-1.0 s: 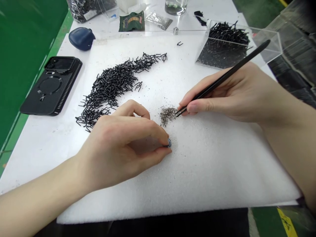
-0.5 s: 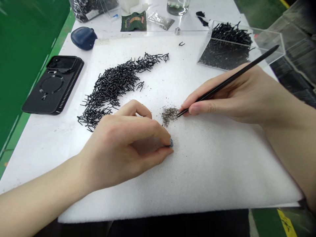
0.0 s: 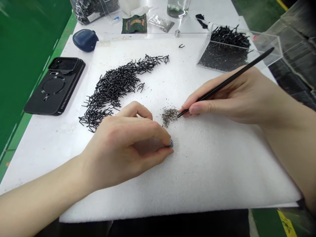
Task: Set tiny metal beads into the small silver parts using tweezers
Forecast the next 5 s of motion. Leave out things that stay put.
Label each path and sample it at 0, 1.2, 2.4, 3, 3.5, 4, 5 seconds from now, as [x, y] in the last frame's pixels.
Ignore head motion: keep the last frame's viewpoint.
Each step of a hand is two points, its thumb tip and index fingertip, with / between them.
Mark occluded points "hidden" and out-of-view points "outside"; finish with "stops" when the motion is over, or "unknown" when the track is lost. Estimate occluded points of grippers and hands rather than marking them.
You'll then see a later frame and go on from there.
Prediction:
black tweezers: [225, 83] [214, 93] [223, 77] [223, 78] [223, 76] [224, 77] [216, 92]
left hand: [164, 144]/[167, 147] [162, 142]/[165, 137] stops
right hand: [186, 113]/[184, 107] [182, 132]/[176, 127] [184, 114]/[184, 109] [183, 115]/[184, 108] [185, 107]/[186, 108] [185, 111]/[186, 108] [179, 131]/[178, 129]

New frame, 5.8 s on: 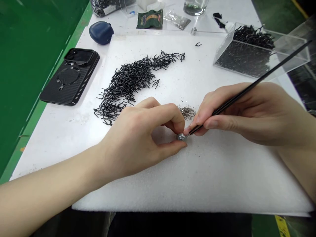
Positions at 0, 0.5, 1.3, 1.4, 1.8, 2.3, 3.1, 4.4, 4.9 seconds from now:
black tweezers: [246, 90] [245, 90] [246, 90] [246, 90] [245, 89] [248, 84] [254, 76] [244, 89] [243, 88]
right hand: [202, 128]/[199, 125] [200, 128]/[199, 126] [200, 129]/[197, 125] [201, 127]/[197, 125] [199, 127]/[196, 125] [201, 115]/[203, 118] [204, 109]/[204, 107] [198, 126]/[198, 127] [198, 125]/[197, 125]

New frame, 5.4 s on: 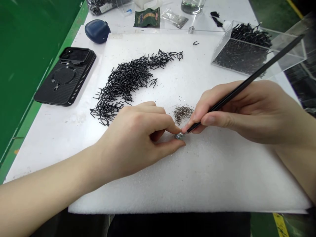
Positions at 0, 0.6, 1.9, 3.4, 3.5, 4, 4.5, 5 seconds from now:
black tweezers: [243, 86] [252, 101] [218, 104] stops
small silver part: [179, 136] [178, 135] [179, 138] [180, 110] [180, 110] [181, 110] [181, 113] [182, 119]
small black forked piece: hidden hidden [151, 83] [201, 103] [200, 106] [196, 109] [196, 114] [193, 121]
left hand: [177, 140]/[176, 140] [175, 139]/[174, 135] [178, 140]/[179, 138] [185, 125]/[188, 104] [185, 124]/[186, 102] [187, 123]/[186, 103] [184, 128]/[183, 107] [187, 137]/[182, 115]
right hand: [195, 123]/[193, 124] [232, 95]/[218, 99] [154, 84]/[156, 84] unknown

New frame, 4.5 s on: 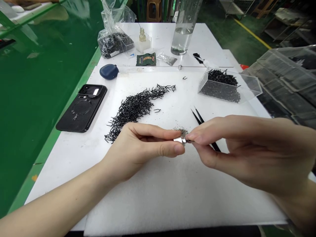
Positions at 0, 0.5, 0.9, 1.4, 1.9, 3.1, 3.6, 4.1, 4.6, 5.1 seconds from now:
black tweezers: [203, 123] [203, 123] [203, 123] [203, 123] [203, 123] [203, 123] [203, 123] [203, 123] [253, 82] [229, 111]
small silver part: [180, 140] [181, 145] [180, 142] [177, 135] hidden [176, 148] [161, 130] [172, 132] [181, 156] [180, 156]
small black forked piece: [190, 142] [189, 146] [188, 143] [201, 126] [209, 116] [198, 129] [210, 122] [210, 122] [211, 122] hidden
left hand: [183, 151]/[181, 136] [186, 159]/[181, 142] [186, 154]/[182, 139] [186, 145]/[184, 126] [187, 165]/[193, 165] [179, 155]/[179, 140] [169, 137]/[163, 123] [178, 140]/[168, 124] [175, 158]/[180, 153] [180, 156]/[182, 155]
right hand: [197, 139]/[198, 147] [193, 146]/[195, 153] [194, 146]/[196, 151] [203, 130]/[221, 127] [211, 121]/[231, 110] [198, 131]/[205, 122] [210, 124]/[211, 123] [198, 125]/[195, 113] [218, 99]/[203, 106] [197, 128]/[192, 128]

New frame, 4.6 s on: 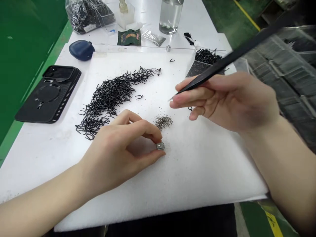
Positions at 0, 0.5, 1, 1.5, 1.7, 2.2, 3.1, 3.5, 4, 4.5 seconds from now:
black tweezers: [235, 55] [209, 95] [206, 97] [204, 97] [205, 99] [205, 99] [204, 103] [204, 104] [198, 110] [197, 115]
right hand: [199, 80]/[182, 90] [176, 116]/[173, 116] [173, 123]/[172, 120] [172, 121]/[173, 119] [171, 123]/[172, 120] [172, 123]/[172, 120] [173, 124]/[171, 119] [173, 124]/[171, 120] [172, 138]/[170, 137] [172, 143]/[167, 141]

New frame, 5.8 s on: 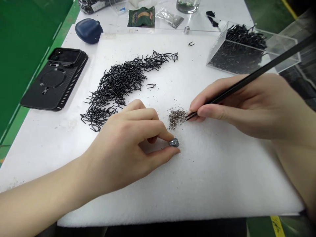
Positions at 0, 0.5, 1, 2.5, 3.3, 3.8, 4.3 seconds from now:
black tweezers: [247, 80] [248, 81] [249, 81] [233, 104] [238, 98] [237, 100] [236, 101]
right hand: [192, 115]/[194, 114] [192, 116]/[193, 115] [194, 112]/[191, 113] [193, 136]/[189, 135] [190, 135]/[188, 136] stops

